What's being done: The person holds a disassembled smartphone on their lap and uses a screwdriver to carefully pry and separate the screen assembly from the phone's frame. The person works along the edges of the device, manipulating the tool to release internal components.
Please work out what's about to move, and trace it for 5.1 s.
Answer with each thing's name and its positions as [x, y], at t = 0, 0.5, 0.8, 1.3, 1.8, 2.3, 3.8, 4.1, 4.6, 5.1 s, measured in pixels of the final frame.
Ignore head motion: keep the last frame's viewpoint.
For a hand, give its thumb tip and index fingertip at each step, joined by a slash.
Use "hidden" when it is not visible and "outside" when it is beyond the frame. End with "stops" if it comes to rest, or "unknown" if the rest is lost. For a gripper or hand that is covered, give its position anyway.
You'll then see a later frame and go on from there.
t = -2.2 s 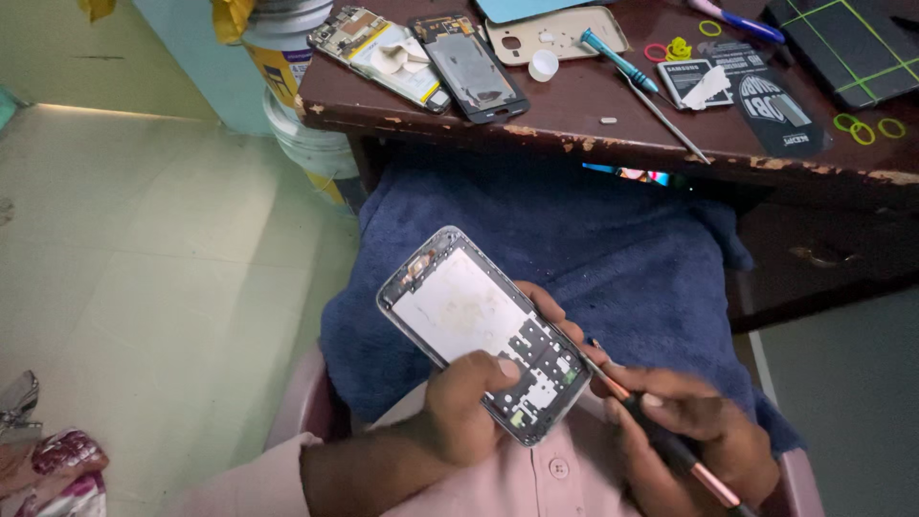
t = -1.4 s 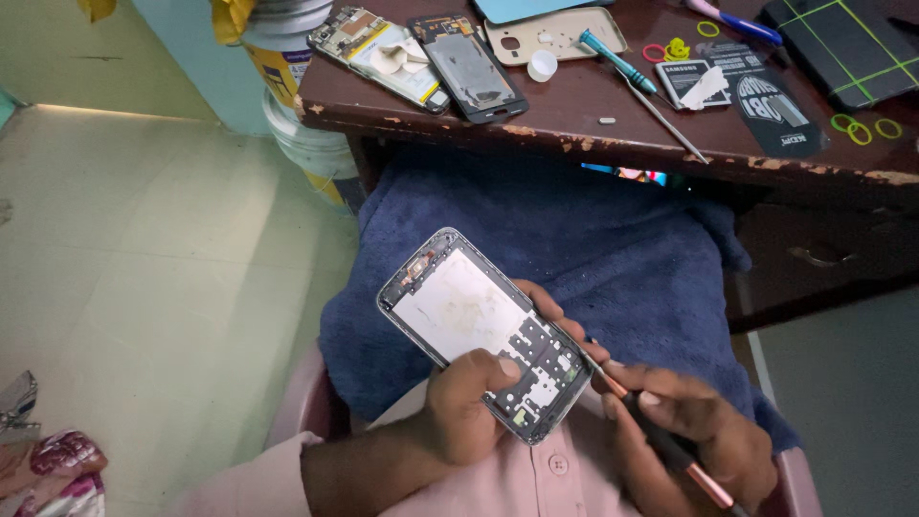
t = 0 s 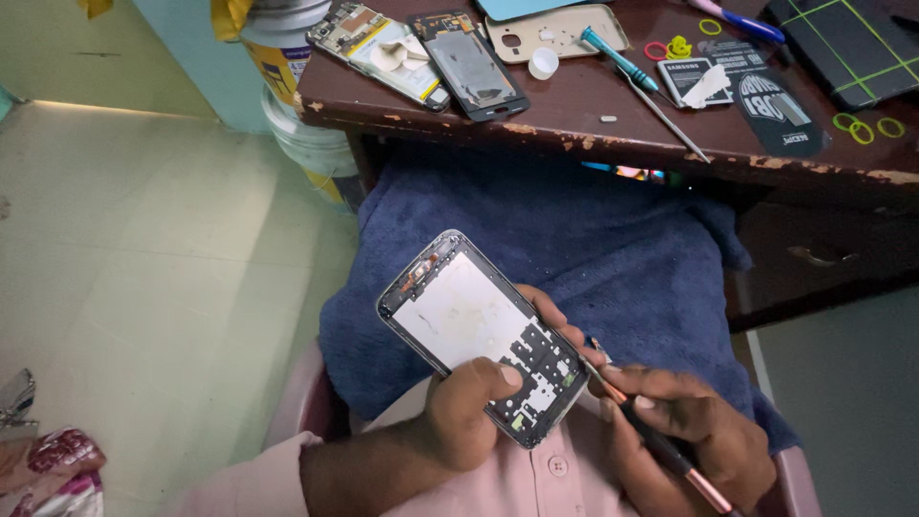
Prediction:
open smartphone frame with white panel: [482, 337] [487, 342] [484, 340] [482, 340] [483, 342] [480, 343] [551, 362] [542, 359] [520, 347] [510, 348]
black and orange screwdriver: [662, 445] [673, 446] [670, 446] [667, 445] [670, 448] [664, 444] [628, 441] [624, 437] [644, 448] [724, 470]
left hand: [502, 378]/[557, 318] [508, 381]/[557, 316] [503, 378]/[554, 312] [495, 379]/[552, 314] [499, 376]/[550, 311] [502, 381]/[549, 316] [553, 420]/[593, 366] [552, 405]/[594, 356] [531, 381]/[576, 331] [518, 383]/[580, 335]
right hand: [612, 391]/[653, 398] [628, 411]/[665, 405] [622, 417]/[664, 401] [618, 406]/[662, 396] [618, 415]/[663, 406] [623, 419]/[659, 399] [585, 392]/[608, 381] [596, 392]/[613, 385] [616, 405]/[614, 401] [678, 384]/[661, 412]

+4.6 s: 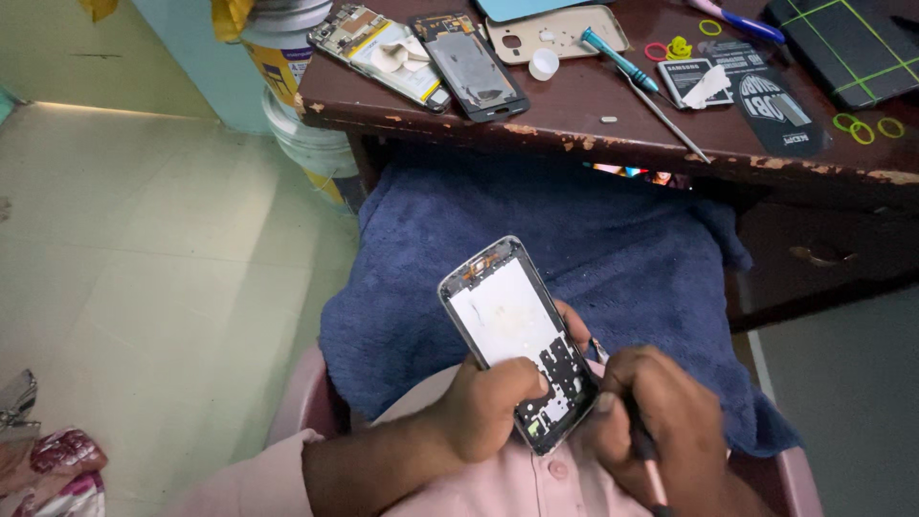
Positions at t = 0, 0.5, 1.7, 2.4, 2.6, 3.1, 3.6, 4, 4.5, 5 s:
open smartphone frame with white panel: [518, 345] [509, 346] [481, 329] [486, 334] [481, 331] [485, 334] stops
black and orange screwdriver: [642, 445] [722, 467] [638, 436] [646, 439] [644, 443] [643, 442] [653, 440] [645, 442] [642, 439] [644, 432]
left hand: [529, 378]/[574, 329] [517, 380]/[578, 332] [497, 367]/[540, 302] [499, 367]/[546, 308] [495, 365]/[543, 303] [496, 368]/[547, 313] stops
right hand: [614, 402]/[612, 398] [676, 381]/[659, 409] [593, 403]/[622, 390] [603, 403]/[629, 390] [597, 404]/[623, 398] [601, 402]/[625, 397] [614, 406]/[631, 390] [604, 409]/[629, 399] [594, 395]/[626, 398] [590, 391]/[628, 387]

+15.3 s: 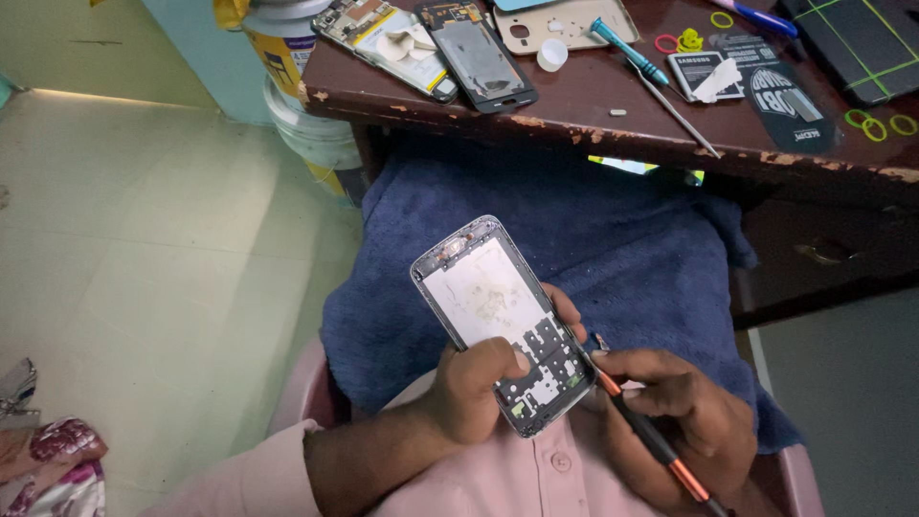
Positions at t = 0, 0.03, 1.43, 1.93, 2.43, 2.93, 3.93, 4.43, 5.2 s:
open smartphone frame with white panel: [504, 326] [504, 326] [510, 329] [510, 330] [517, 333] [533, 336] [532, 341] [523, 338] [510, 333]
black and orange screwdriver: [655, 439] [655, 440] [644, 435] [645, 421] [668, 417] [621, 398] [663, 370] [696, 359] [650, 430]
left hand: [508, 360]/[567, 311] [508, 360]/[566, 311] [517, 360]/[550, 288] [516, 360]/[550, 289] [528, 369]/[552, 294] [547, 365]/[568, 323] [537, 367]/[571, 319] [526, 361]/[561, 308] [513, 365]/[551, 294]
right hand: [598, 387]/[636, 387] [597, 385]/[634, 384] [595, 388]/[634, 387] [594, 375]/[634, 382] [623, 359]/[620, 339] [580, 360]/[591, 350] [598, 353]/[592, 366] [632, 344]/[618, 351] [597, 398]/[622, 380]

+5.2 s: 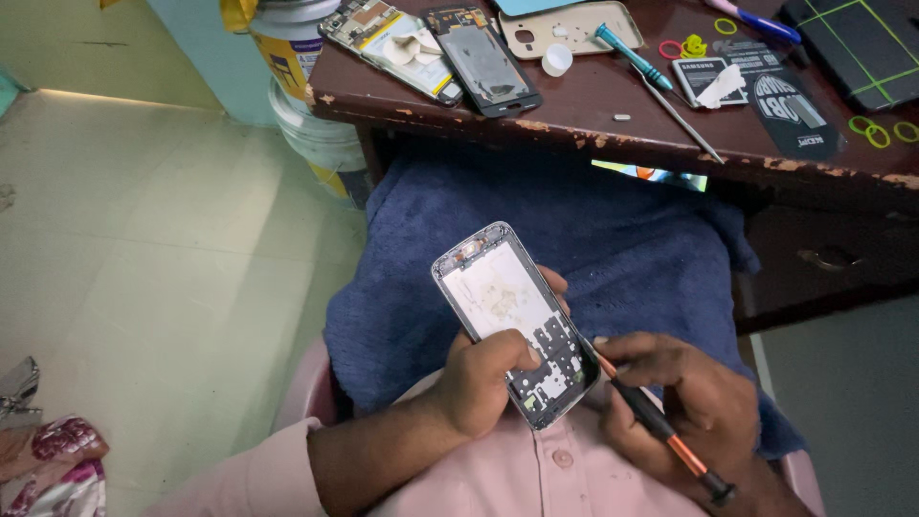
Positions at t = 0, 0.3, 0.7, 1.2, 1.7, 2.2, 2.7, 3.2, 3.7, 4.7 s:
black and orange screwdriver: [655, 421] [656, 416] [645, 419] [637, 408] [651, 423] [641, 417] [650, 426] [639, 420] [641, 426] [647, 425]
right hand: [602, 390]/[627, 372] [604, 381]/[633, 365] [593, 374]/[622, 377] [587, 371]/[623, 365] [598, 383]/[635, 380] [590, 375]/[622, 369] [594, 385]/[629, 381] [585, 385]/[614, 381] [584, 385]/[619, 383] [594, 388]/[627, 384]

